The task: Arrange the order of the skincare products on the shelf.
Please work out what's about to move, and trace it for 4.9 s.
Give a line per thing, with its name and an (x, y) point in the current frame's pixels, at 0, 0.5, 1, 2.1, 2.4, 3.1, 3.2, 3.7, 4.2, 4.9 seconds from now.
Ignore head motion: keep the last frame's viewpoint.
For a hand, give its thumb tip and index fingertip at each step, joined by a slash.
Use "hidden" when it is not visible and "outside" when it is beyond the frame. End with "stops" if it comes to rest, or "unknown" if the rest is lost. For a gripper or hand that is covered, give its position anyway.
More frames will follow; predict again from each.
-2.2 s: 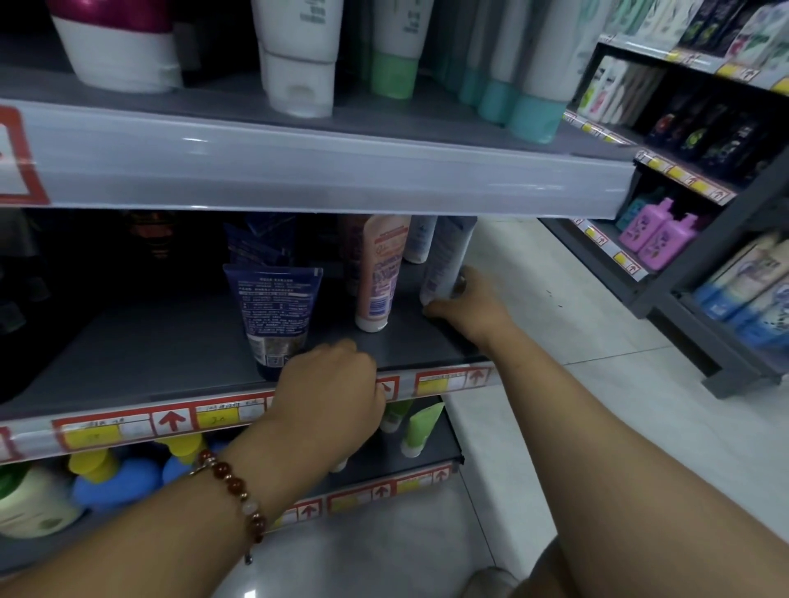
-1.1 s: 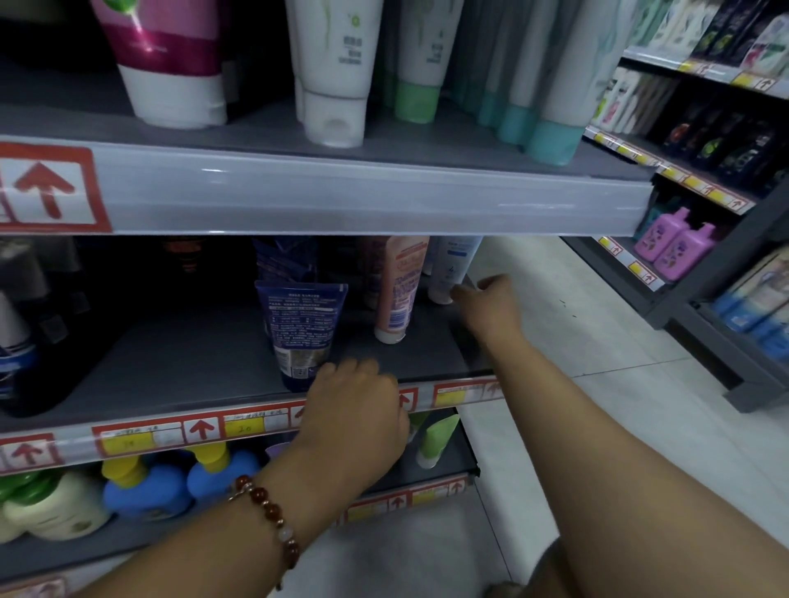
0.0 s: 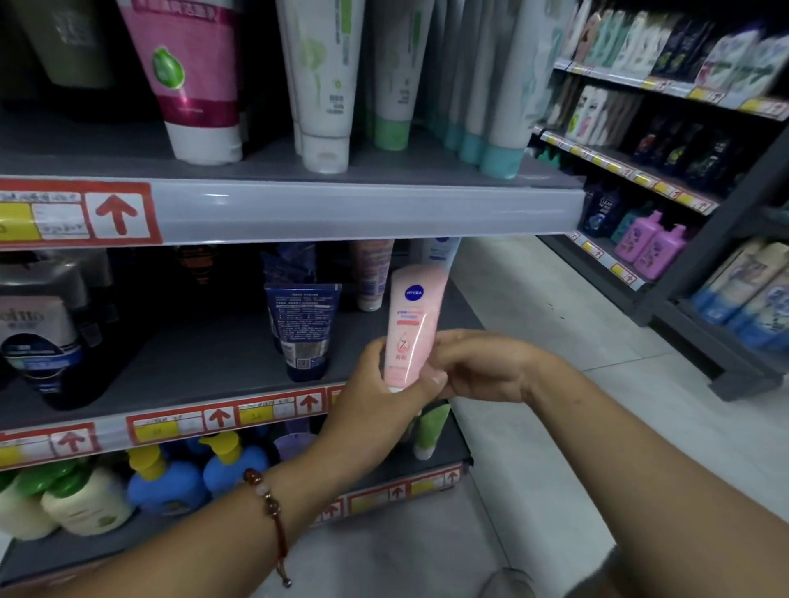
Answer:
pink Nivea tube: (412, 327) (371, 358) (353, 374) (377, 395) (379, 385) (400, 336) (394, 329) (395, 284) stops
dark blue Nivea Men tube: (303, 328) (303, 328) (303, 328) (303, 328) (303, 328) (303, 328) (303, 328) (303, 328) (303, 328) (245, 335)
left hand: (442, 370)/(409, 333) (387, 420)/(360, 367) (365, 439)/(341, 379) (394, 460)/(368, 391) (396, 453)/(371, 385) (428, 386)/(398, 344) (423, 383)/(399, 332) (370, 397)/(370, 347) (313, 395)/(316, 355) (291, 390)/(258, 333)
right hand: (422, 377)/(392, 364) (391, 318)/(390, 324) (352, 294)/(365, 286) (360, 303)/(382, 302) (356, 304)/(376, 296) (382, 365)/(381, 355) (378, 359)/(379, 340) (381, 310)/(394, 285) (392, 329)/(411, 312) (225, 374)/(250, 353)

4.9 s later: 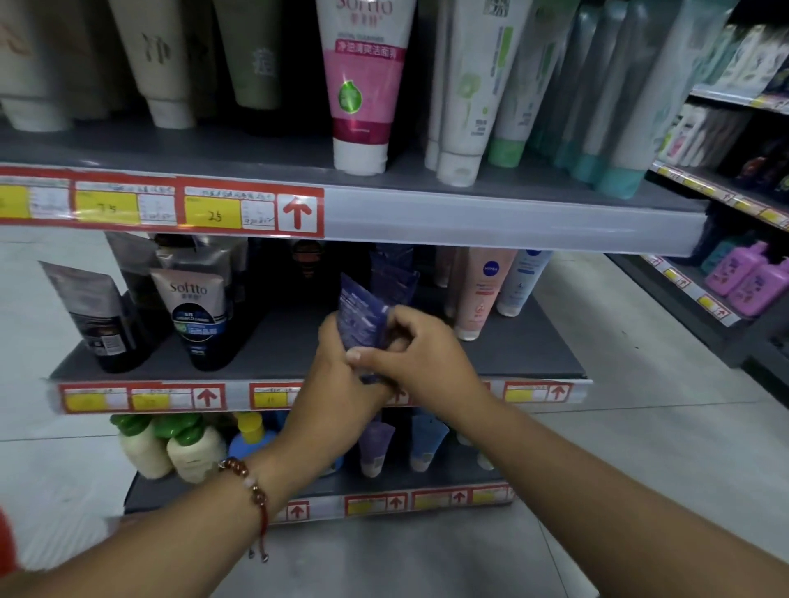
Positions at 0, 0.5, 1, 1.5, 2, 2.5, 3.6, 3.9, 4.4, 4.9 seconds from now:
dark blue Nivea Men tube: (362, 323) (325, 344) (325, 343) (309, 341) (321, 343) (294, 353) (335, 315) (343, 327) (298, 326) (302, 322)
dark blue Nivea Men tube: (396, 284) (387, 301) hidden hidden hidden hidden hidden (372, 319) (392, 300) (396, 310)
dark blue Nivea Men tube: (393, 255) (393, 255) (393, 255) (391, 269) (391, 285) (394, 293) (381, 261) stops
left hand: (396, 378)/(372, 323) (345, 331)/(348, 339) (326, 326)/(342, 346) (315, 333)/(323, 356) (323, 328)/(325, 343) (311, 339)/(312, 351) (351, 285)/(372, 304) (351, 289)/(382, 312) (318, 299)/(334, 313) (321, 296)/(334, 310)
right hand: (349, 355)/(366, 339) (389, 292)/(390, 293) (389, 298)/(391, 310) (363, 298)/(393, 283) (383, 329)/(405, 301) (367, 337)/(407, 319) (369, 316)/(352, 334) (375, 323)/(343, 334) (379, 323)/(390, 304) (372, 356)/(391, 328)

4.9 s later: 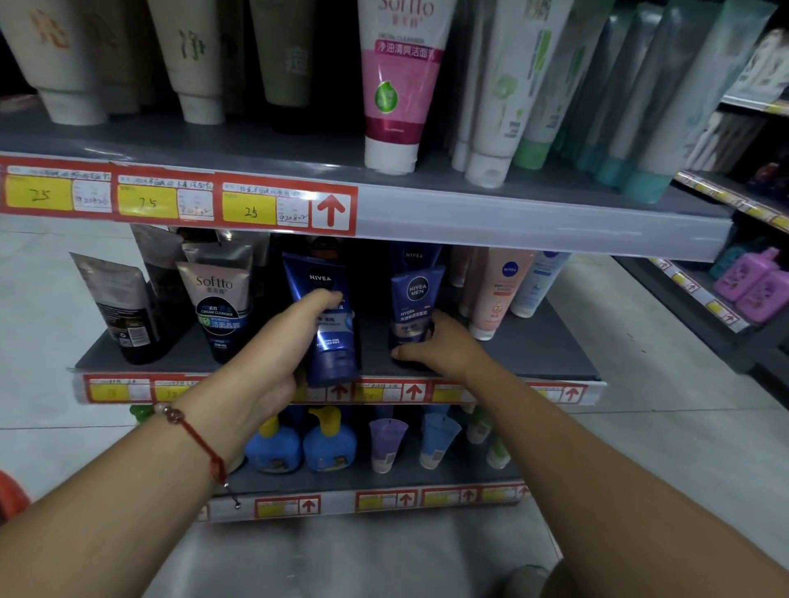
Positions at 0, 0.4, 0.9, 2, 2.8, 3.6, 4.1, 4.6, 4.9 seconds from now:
dark blue Nivea Men tube: (325, 318) (351, 334) (383, 313) (419, 319) stops
dark blue Nivea Men tube: (414, 308) (413, 297) (417, 277) stops
silver and black Softto tube with blue-green label: (218, 309) (218, 309) (218, 309) (218, 309) (224, 309) (149, 345) (198, 354) (168, 374) (161, 374)
silver and black Softto tube with blue-green label: (218, 253) (218, 253) (218, 253) (218, 253) (218, 253) (219, 270) (242, 289) (192, 292) (156, 295)
silver and black Softto tube with blue-green label: hidden hidden hidden hidden (216, 238) (216, 238) (216, 238) (237, 259) (233, 262)
left hand: (345, 294)/(356, 308) (371, 316)/(377, 328) (394, 310)/(389, 298) (370, 373)/(354, 331) (160, 361)/(148, 325) (187, 358)/(186, 342) (218, 376)/(226, 344) (194, 375)/(204, 369) (186, 376)/(193, 372)
right hand: (389, 354)/(407, 326) (387, 339)/(408, 320) (414, 354)/(410, 334) (420, 388)/(443, 380) (216, 309)/(234, 298) (219, 256)/(230, 233) (257, 288)/(255, 277) (227, 295)/(250, 281) (242, 288)/(243, 303)

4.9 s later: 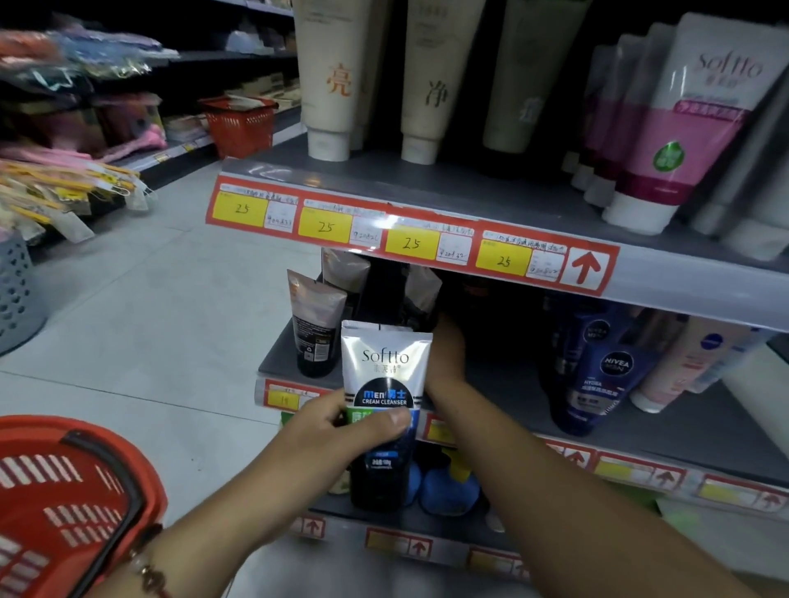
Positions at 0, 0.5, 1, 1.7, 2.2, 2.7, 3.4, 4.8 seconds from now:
silver and black Softto tube with blue-green label: (383, 407) (352, 406) (331, 407) (353, 402) (332, 398) (329, 389) (332, 390) (414, 344)
silver and black Softto tube with blue-green label: (380, 325) (350, 322) hidden hidden (424, 337) (418, 331) (419, 323) (421, 292)
silver and black Softto tube with blue-green label: (420, 296) (418, 316) (419, 310) (415, 276) stops
left hand: (414, 416)/(401, 408) (382, 410)/(374, 396) (354, 416)/(351, 397) (370, 414)/(378, 407) (364, 386)/(372, 402) (357, 377)/(363, 391) (355, 377)/(359, 388) (414, 363)/(391, 319)
right hand: (412, 319)/(410, 334) (385, 363)/(415, 335) (384, 351)/(411, 339) (369, 446)/(343, 432) (396, 380)/(406, 361) (372, 372)/(406, 352) (384, 352)/(428, 345) (412, 379)/(419, 354)

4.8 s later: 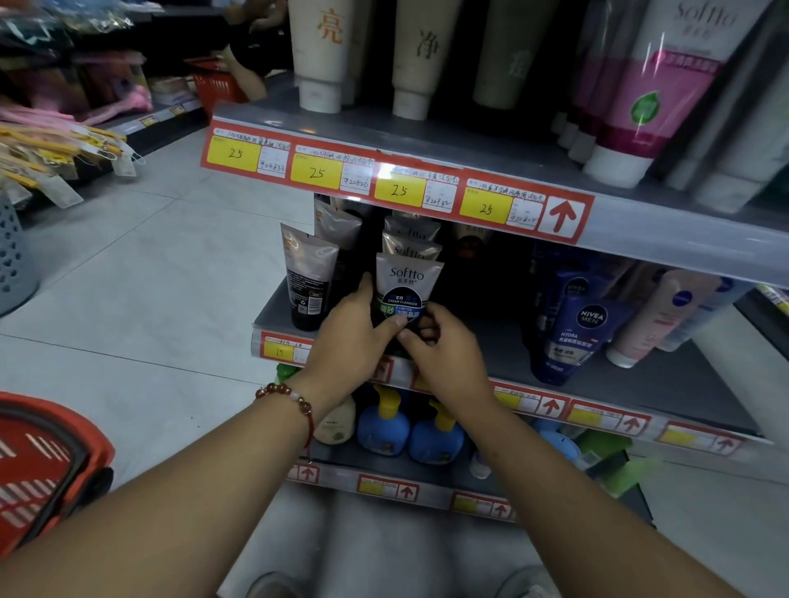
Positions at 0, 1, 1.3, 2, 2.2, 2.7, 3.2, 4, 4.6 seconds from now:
silver and black Softto tube with orange label: (308, 277) (281, 273) (237, 259) (222, 266) (218, 265) (218, 266) (261, 264) (314, 274) (318, 271)
silver and black Softto tube with orange label: (337, 234) (337, 234) (337, 234) (319, 251) (318, 253) (332, 250) (334, 223) stops
left hand: (403, 316)/(381, 274) (328, 324)/(302, 259) (286, 285)/(258, 265) (272, 285)/(246, 268) (267, 283)/(242, 267) (266, 282)/(244, 264) (297, 288)/(267, 253) (295, 297)/(309, 277) (302, 293)/(309, 278)
right hand: (400, 330)/(407, 308) (304, 264)/(309, 271) (304, 271)/(310, 272) (296, 286)/(323, 274) (294, 290)/(329, 277) (299, 286)/(344, 279) (303, 306)/(307, 277) (303, 314)/(337, 288) (300, 337)/(344, 281)

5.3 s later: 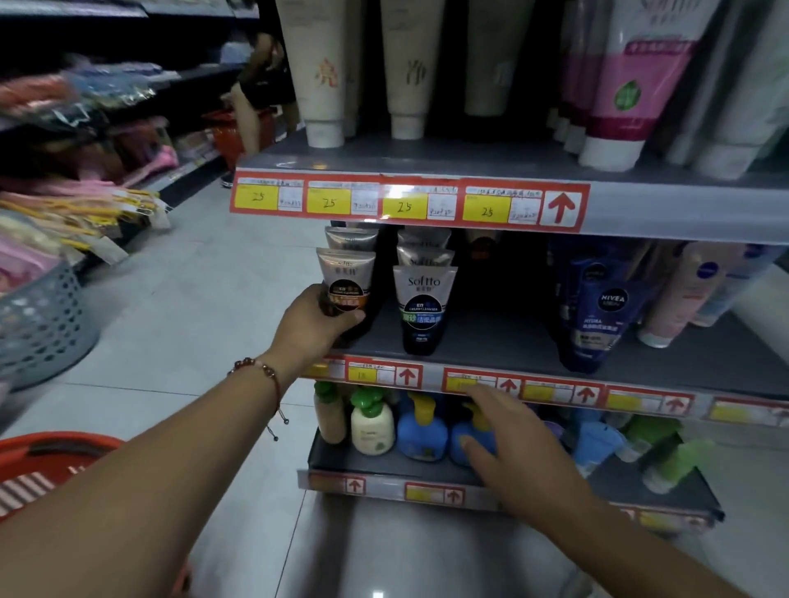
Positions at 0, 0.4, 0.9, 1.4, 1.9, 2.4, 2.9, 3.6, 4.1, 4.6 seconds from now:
purple tube with white cap: (536, 447) (536, 447) (536, 447) (549, 460) (503, 474) (486, 480) (477, 477) (479, 482) (477, 476) (513, 480)
left hand: (363, 311)/(342, 297) (440, 410)/(421, 405) (516, 464)/(499, 435) (552, 491)/(537, 466) (506, 511)/(491, 490) (492, 519)/(468, 500) (485, 509)/(460, 491) (496, 516)/(472, 495) (504, 510)/(478, 500) (547, 506)/(527, 476)
right hand: (458, 434)/(458, 379) (508, 453)/(508, 401) (561, 448)/(559, 422) (565, 448)/(560, 454) (531, 483)/(521, 486) (508, 443)/(518, 449) (530, 428)/(524, 436) (502, 433)/(520, 440) (513, 441)/(526, 437) (528, 538)/(507, 515)

